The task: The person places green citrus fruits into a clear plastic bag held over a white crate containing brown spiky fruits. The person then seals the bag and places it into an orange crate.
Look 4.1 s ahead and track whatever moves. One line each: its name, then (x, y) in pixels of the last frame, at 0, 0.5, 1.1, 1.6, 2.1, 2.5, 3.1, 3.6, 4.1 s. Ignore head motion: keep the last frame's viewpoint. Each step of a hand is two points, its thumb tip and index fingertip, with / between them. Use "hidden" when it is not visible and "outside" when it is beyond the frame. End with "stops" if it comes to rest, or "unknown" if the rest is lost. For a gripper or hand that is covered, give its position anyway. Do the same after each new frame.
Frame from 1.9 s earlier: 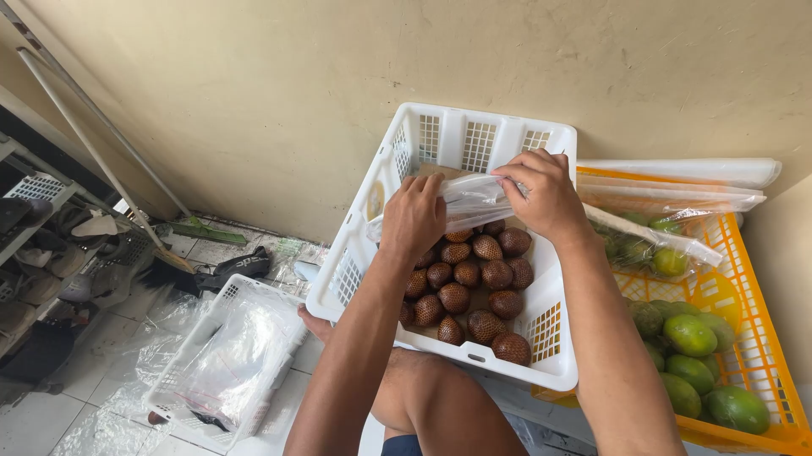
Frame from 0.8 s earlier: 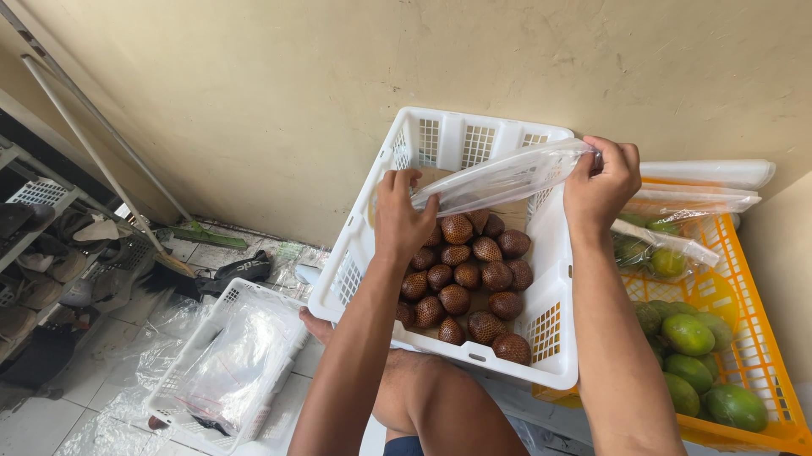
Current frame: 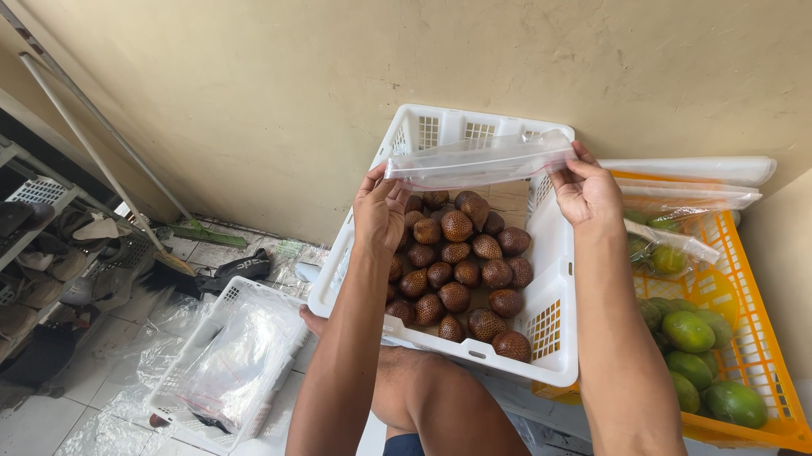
clear plastic zip bag: (480, 162) (483, 181) (476, 175) (474, 156) (476, 148) (480, 164) (480, 172) (478, 173) (473, 172)
left hand: (395, 172)/(388, 165) (405, 176)/(410, 187) (408, 180)/(399, 167) (380, 173)/(376, 165) (379, 170)/(375, 157) (400, 172)/(402, 177) (401, 174)/(395, 166) (401, 181)/(386, 156) (389, 174)/(383, 155)
right hand: (568, 157)/(573, 142) (567, 162)/(558, 169) (558, 165)/(554, 148) (569, 153)/(567, 136) (564, 154)/(572, 130) (572, 149)/(566, 144) (574, 151)/(567, 153) (545, 163)/(547, 138) (567, 153)/(561, 130)

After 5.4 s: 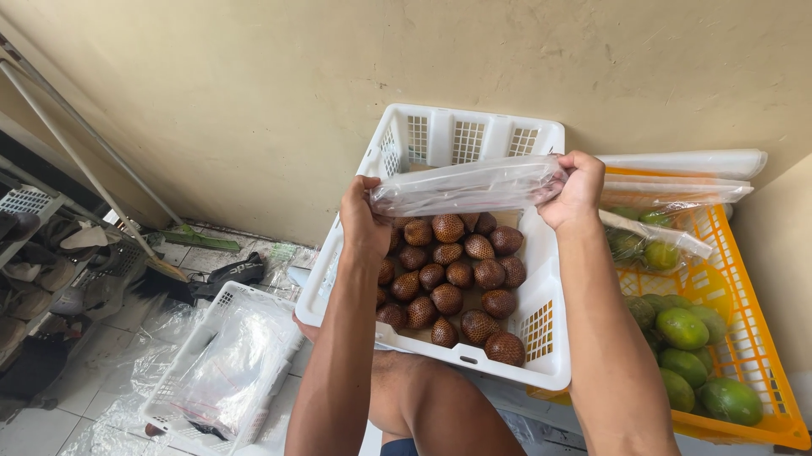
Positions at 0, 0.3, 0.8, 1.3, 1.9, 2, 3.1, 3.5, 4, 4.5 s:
clear plastic zip bag: (467, 186) (463, 173) (483, 201) (451, 257) (459, 287) stops
bright yellow-green citrus fruit: (681, 328) (681, 328) (681, 328) (681, 328) (681, 328) (681, 328) (678, 319) (534, 261) (456, 276) (450, 277)
left hand: (374, 183)/(370, 187) (394, 190)/(380, 171) (464, 228)/(479, 216) (470, 275)/(458, 245) (483, 310)/(455, 246) (478, 285)/(471, 241) (434, 249)/(439, 240) (436, 252)/(439, 240) (433, 237)/(437, 231) (433, 242)/(436, 235)
right hand: (560, 163)/(557, 161) (541, 161)/(540, 140) (530, 156)/(526, 150) (465, 225)/(449, 234) (465, 312)/(466, 266) (454, 292)/(468, 275) (665, 328)/(656, 298) (517, 280)/(525, 240) (477, 245)/(471, 238) (466, 276)/(458, 274)

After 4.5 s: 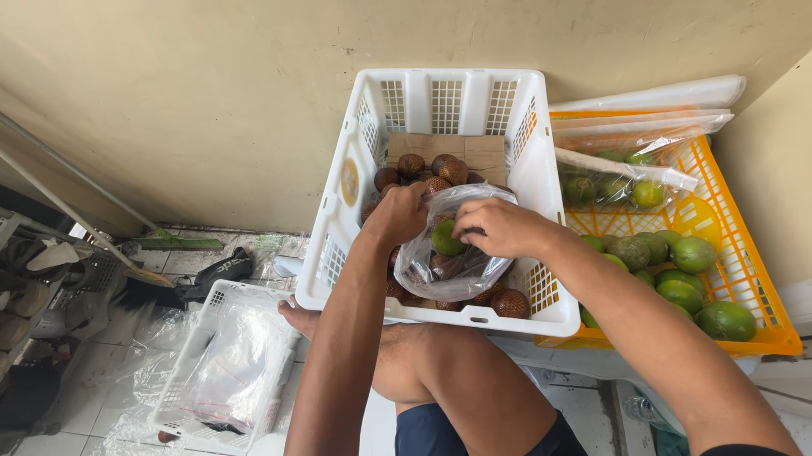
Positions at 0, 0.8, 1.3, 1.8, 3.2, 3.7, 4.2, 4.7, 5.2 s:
clear plastic zip bag: (454, 244) (452, 253) (458, 250) (458, 251) (460, 246) (470, 250) stops
bright yellow-green citrus fruit: (447, 238) (476, 256) stops
smooth green citrus fruit: (613, 265) (613, 265) (613, 265) (614, 263) (446, 234) stops
left hand: (424, 207)/(425, 199) (423, 211)/(425, 202) (426, 213)/(430, 204) (428, 216)/(428, 210) (432, 196)/(435, 193) (402, 231)/(401, 242) (404, 270)/(403, 279) (403, 227)/(400, 222) (406, 231)/(397, 239)
right hand: (462, 235)/(454, 234) (468, 216)/(456, 220) (626, 219)/(621, 198) (618, 280)/(609, 238) (458, 249)/(443, 249) (458, 296)/(431, 274) (462, 247)/(443, 245) (640, 169)/(633, 159) (611, 273)/(603, 239)

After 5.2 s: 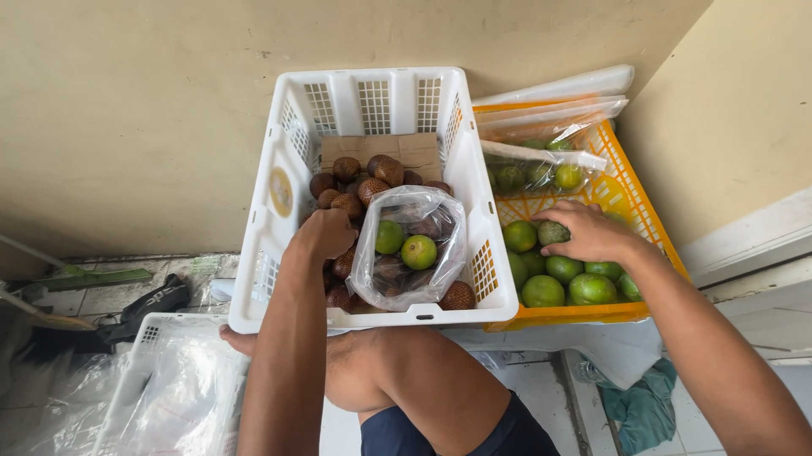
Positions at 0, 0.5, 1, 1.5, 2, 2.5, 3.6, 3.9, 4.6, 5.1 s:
clear plastic zip bag: (409, 248) (409, 248) (405, 249) (407, 246) (399, 240) (397, 233) (395, 248) (393, 248) (393, 235) (389, 232)
bright yellow-green citrus fruit: (419, 251) (419, 251) (419, 251) (419, 251) (419, 251) hidden (411, 249) (408, 247) (406, 214) (406, 214)
rough dull-green citrus fruit: (553, 233) (578, 179) (416, 215) (397, 250) (367, 258) stops
left hand: (344, 235)/(336, 244) (352, 190)/(346, 207) (376, 209)/(363, 212) (374, 197)/(361, 206) (361, 186)/(362, 196) (354, 183)/(360, 192) (357, 187)/(367, 191) (357, 188)/(364, 193) (358, 191)/(363, 196) (351, 192)/(353, 202)
right hand: (542, 253)/(533, 221) (574, 161)/(566, 158) (402, 233)/(396, 212) (397, 268)/(385, 238) (397, 253)/(391, 247) (407, 258)/(400, 273) (416, 259)/(412, 237) (411, 265)/(404, 237) (404, 248)/(397, 243) (378, 246)/(377, 218)

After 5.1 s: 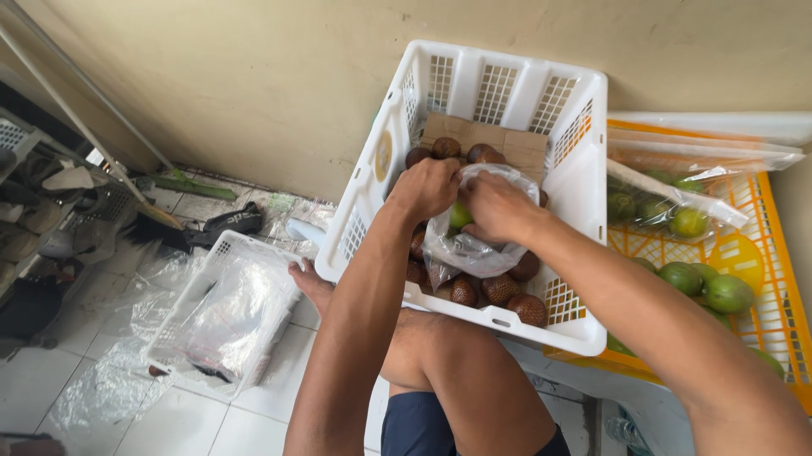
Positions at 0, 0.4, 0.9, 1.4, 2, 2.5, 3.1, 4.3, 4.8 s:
clear plastic zip bag: (480, 224) (478, 225) (484, 226) (486, 226) (488, 225) (479, 230) (479, 226) (492, 209) (477, 190)
smooth green citrus fruit: (461, 217) (471, 228) (478, 229) (478, 229) (478, 229) (478, 229) (478, 229) (487, 234) (474, 231)
olive-green citrus fruit: (728, 293) (728, 293) (728, 293) (737, 298) (738, 215) (496, 205) (472, 204) (478, 209) (468, 190)
left hand: (456, 174)/(453, 184) (458, 172)/(460, 181) (462, 176)/(460, 175) (463, 175)/(461, 183) (464, 177)/(447, 190) (457, 173)/(457, 178) (458, 166)/(462, 170) (450, 215)/(431, 202) (407, 176)/(401, 164)
right hand: (464, 234)/(471, 207) (485, 234)/(456, 213) (541, 161)/(532, 161) (709, 282)/(703, 255) (748, 185)/(707, 190) (481, 225)/(488, 188) (494, 197)/(489, 179) (547, 162)/(538, 153) (548, 162)/(538, 148)

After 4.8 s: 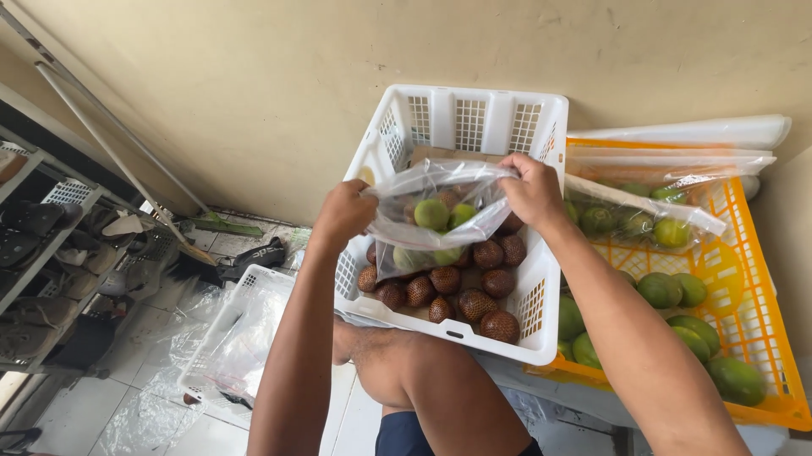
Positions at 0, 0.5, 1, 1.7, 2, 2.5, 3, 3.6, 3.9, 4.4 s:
clear plastic zip bag: (439, 213) (453, 231) (442, 235) (452, 234) (447, 232) (445, 221) (453, 221) (446, 221) (452, 209) (458, 214)
bright yellow-green citrus fruit: (462, 218) (467, 229) (472, 231) (466, 230) (468, 229) (493, 217) (489, 221) (499, 223) stops
olive-green citrus fruit: (431, 214) (439, 229) hidden hidden hidden (461, 224) (454, 228) (464, 233) stops
left hand: (372, 205)/(371, 195) (417, 209)/(427, 181) (476, 252)/(438, 236) (438, 214)/(448, 206) (442, 237)/(444, 229) (393, 218)/(386, 234) (393, 221)/(389, 216) (360, 205)/(360, 209) (360, 196)/(366, 194) (389, 211)/(373, 214)
right hand: (502, 183)/(493, 171) (485, 204)/(486, 190) (488, 202)/(486, 191) (492, 200)/(493, 188) (490, 203)/(492, 194) (500, 175)/(486, 160) (517, 192)/(507, 161) (530, 183)/(524, 175) (558, 178)/(542, 150) (530, 175)/(529, 166)

